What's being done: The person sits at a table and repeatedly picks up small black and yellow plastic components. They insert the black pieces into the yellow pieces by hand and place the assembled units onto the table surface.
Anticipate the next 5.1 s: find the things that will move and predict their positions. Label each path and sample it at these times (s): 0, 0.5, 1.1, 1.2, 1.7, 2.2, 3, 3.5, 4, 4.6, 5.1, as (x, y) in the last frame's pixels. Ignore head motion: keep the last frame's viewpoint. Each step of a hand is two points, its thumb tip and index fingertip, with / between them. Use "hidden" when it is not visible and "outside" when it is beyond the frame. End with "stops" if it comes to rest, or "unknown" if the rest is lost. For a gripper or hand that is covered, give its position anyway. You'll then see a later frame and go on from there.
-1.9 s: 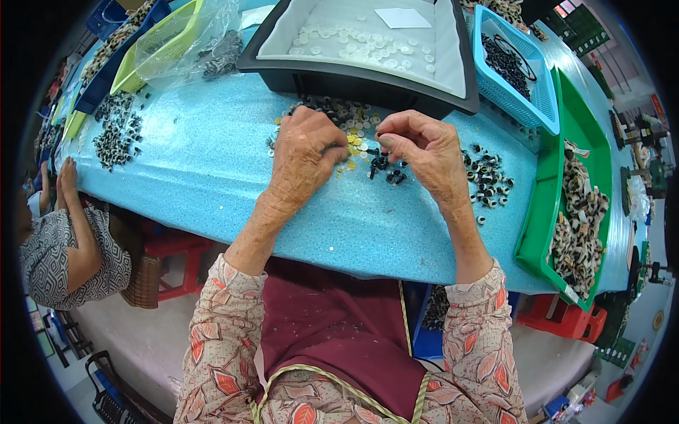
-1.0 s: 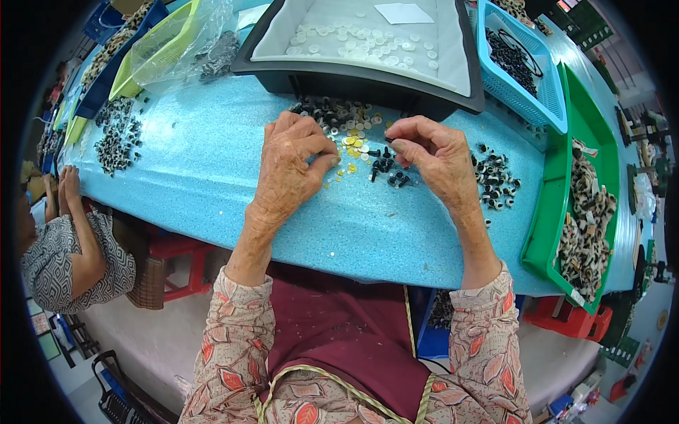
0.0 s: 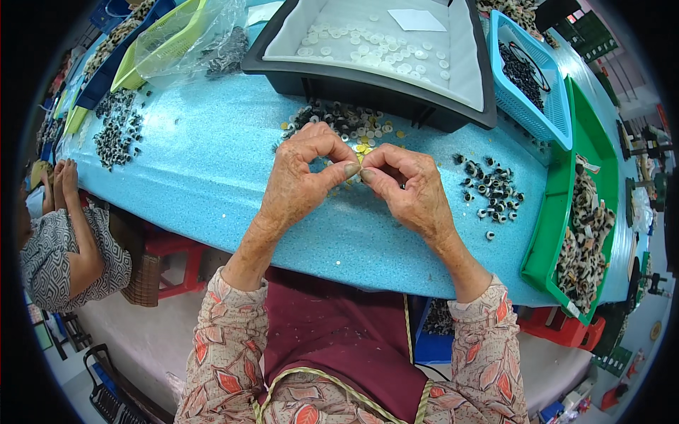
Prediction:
black plastic eye peg: hidden hidden hidden hidden (370, 156) (361, 153) (363, 175) (362, 177) (361, 173) (369, 169) (381, 164)
small yellow disc: (360, 166) (367, 162) (370, 161) (369, 160) (372, 156) (362, 147) hidden hidden hidden hidden hidden
left hand: (353, 168)/(347, 161) (362, 168)/(358, 157) (365, 159)/(360, 156) (365, 157)/(359, 155) (369, 163)/(369, 147) (354, 146)/(358, 143) (371, 189)/(361, 172) (376, 198)/(362, 166) (374, 195)/(365, 161) (278, 166)/(274, 161) (314, 159)/(309, 153)
right hand: (364, 173)/(367, 175) (371, 171)/(374, 170) (370, 169)/(376, 169) (371, 167)/(376, 169) (377, 157)/(374, 162) (372, 166)/(369, 150) (370, 191)/(368, 170) (372, 187)/(372, 170) (372, 185)/(371, 168) (382, 176)/(381, 163) (384, 171)/(383, 157)

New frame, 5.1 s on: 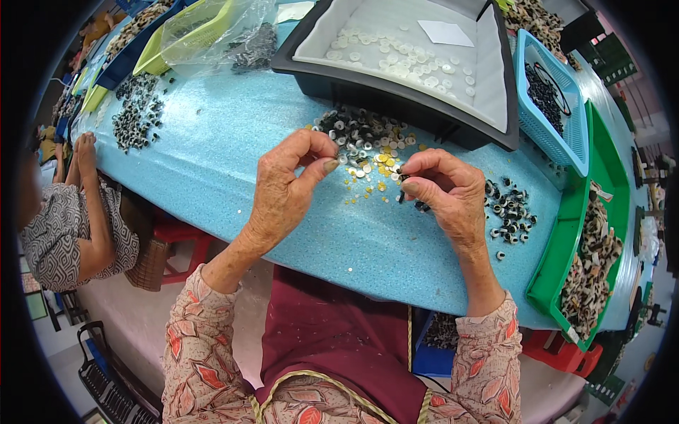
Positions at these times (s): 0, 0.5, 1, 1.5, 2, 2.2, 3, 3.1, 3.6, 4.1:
black plastic eye peg: (403, 178) (393, 171) (440, 168) (463, 161) (471, 204) (471, 204) hidden hidden hidden hidden
black plastic eye peg: hidden hidden hidden hidden hidden (433, 194) (396, 161) (390, 164) (372, 171) (375, 167)
left hand: (334, 165)/(330, 158) (379, 175)/(374, 172) (352, 134)/(343, 117) (342, 129)/(330, 112) (341, 128)/(331, 114) (333, 122)/(324, 114) (355, 168)/(353, 163) (353, 162)/(353, 158) (360, 162)/(361, 158) (362, 171)/(362, 164)
right hand: (403, 183)/(403, 170) (394, 186)/(392, 163) (429, 172)/(427, 155) (451, 149)/(445, 144) (470, 202)/(473, 187) (439, 209)/(441, 198) (400, 169)/(398, 155) (391, 169)/(389, 157) (374, 176)/(376, 167) (380, 173)/(382, 165)

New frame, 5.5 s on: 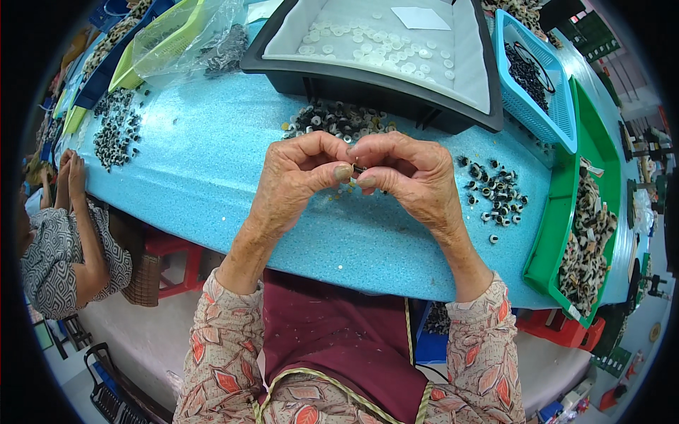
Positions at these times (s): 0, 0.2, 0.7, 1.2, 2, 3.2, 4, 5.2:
black plastic eye peg: (358, 170) (356, 170) (376, 163) (364, 167) (358, 168) (358, 169) (345, 181) hidden
left hand: (353, 171)/(348, 162) (355, 173)/(355, 162) (278, 128)/(280, 124) (319, 163)/(329, 155) (346, 169)/(343, 152) (348, 170)/(336, 139) (318, 142)/(295, 112) (325, 137)/(312, 127)
right hand: (361, 176)/(356, 156) (354, 183)/(353, 159) (379, 162)/(380, 156) (368, 173)/(367, 164) (363, 174)/(356, 157) (369, 174)/(354, 151) (347, 185)/(343, 182) (422, 179)/(423, 167)

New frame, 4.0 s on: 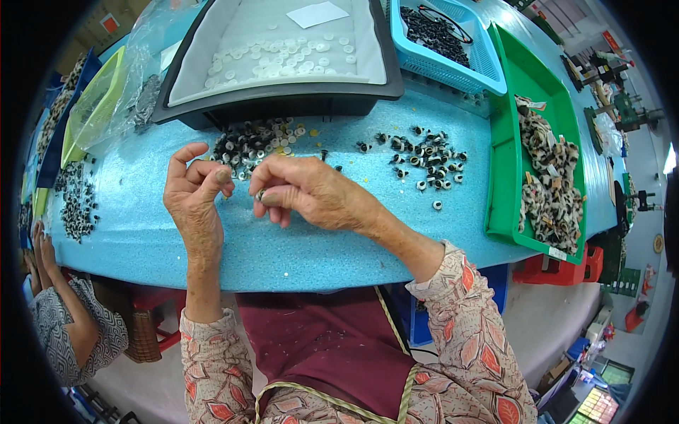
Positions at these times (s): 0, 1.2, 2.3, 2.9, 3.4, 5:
black plastic eye peg: hidden (338, 167) (277, 171) (282, 157) (287, 157) (266, 189)
left hand: (230, 167)/(206, 146) (238, 160)/(225, 154) (247, 167)/(237, 162) (195, 188)/(193, 184) (253, 188)/(250, 176) (254, 177)/(264, 181)
right hand: (263, 198)/(259, 196) (343, 169)/(340, 158) (283, 173)/(282, 162) (285, 161)/(280, 155) (290, 157)/(287, 152) (273, 192)/(271, 183)

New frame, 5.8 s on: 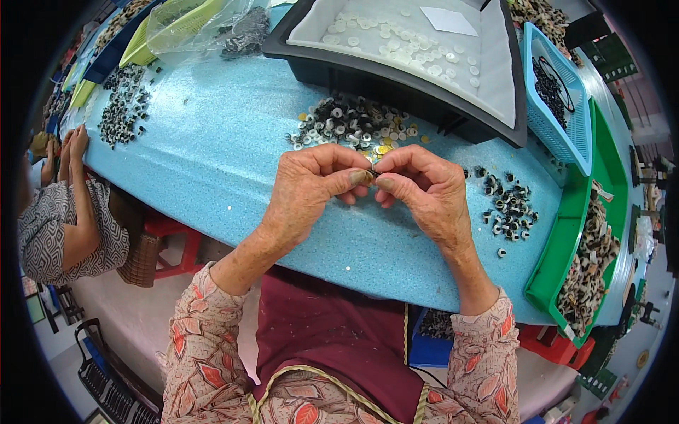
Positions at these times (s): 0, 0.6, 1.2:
black plastic eye peg: (373, 174) (410, 150) (404, 155)
left hand: (362, 172)/(365, 166) (345, 152)/(348, 143) (366, 164)/(366, 156)
right hand: (381, 179)/(379, 168) (413, 155)/(413, 147) (409, 162)/(409, 154)

